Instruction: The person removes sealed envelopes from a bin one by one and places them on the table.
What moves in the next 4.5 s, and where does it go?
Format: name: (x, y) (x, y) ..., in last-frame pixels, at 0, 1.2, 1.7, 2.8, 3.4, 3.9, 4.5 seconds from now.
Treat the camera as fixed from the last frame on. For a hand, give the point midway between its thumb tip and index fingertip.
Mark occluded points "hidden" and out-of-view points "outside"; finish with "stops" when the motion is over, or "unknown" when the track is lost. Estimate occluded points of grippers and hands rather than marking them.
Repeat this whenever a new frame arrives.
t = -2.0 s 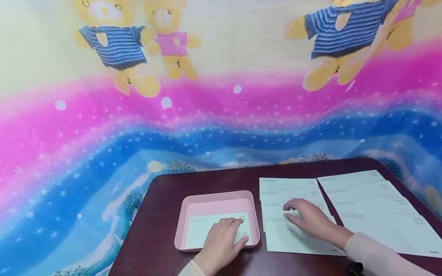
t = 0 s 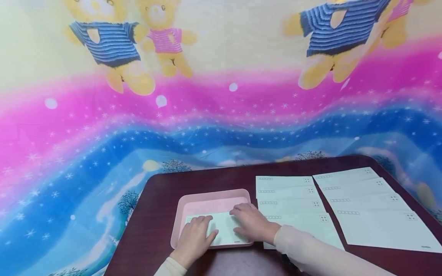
pale green envelope: (217, 229) (217, 227) (217, 222) (222, 208) (227, 208) (235, 207) (246, 207)
right hand: (234, 223) (231, 215) (232, 209) (238, 197) (244, 197) (254, 198) (267, 197)

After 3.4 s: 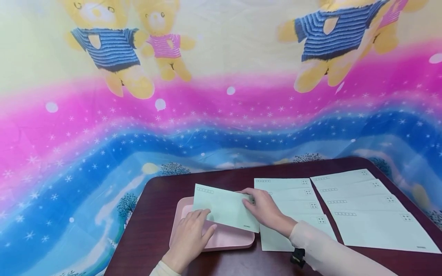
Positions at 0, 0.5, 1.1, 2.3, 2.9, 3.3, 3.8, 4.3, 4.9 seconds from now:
pale green envelope: (225, 209) (233, 208) (243, 208) (275, 211) (288, 219) (299, 226) (315, 235) (324, 240) (336, 243)
left hand: (214, 219) (217, 220) (221, 222) (233, 226) (241, 230) (245, 231) (252, 234) (260, 238) (267, 240)
right hand: (242, 198) (252, 199) (264, 198) (296, 202) (310, 212) (321, 216) (335, 225) (342, 225) (355, 226)

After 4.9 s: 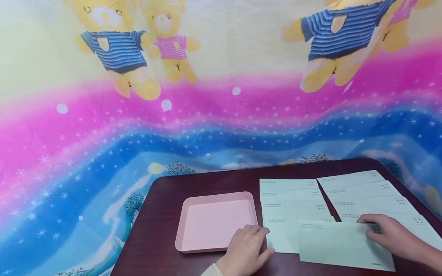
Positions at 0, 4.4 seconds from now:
pale green envelope: (344, 245) (386, 244)
left hand: (273, 242) (297, 239)
right hand: (364, 228) (388, 216)

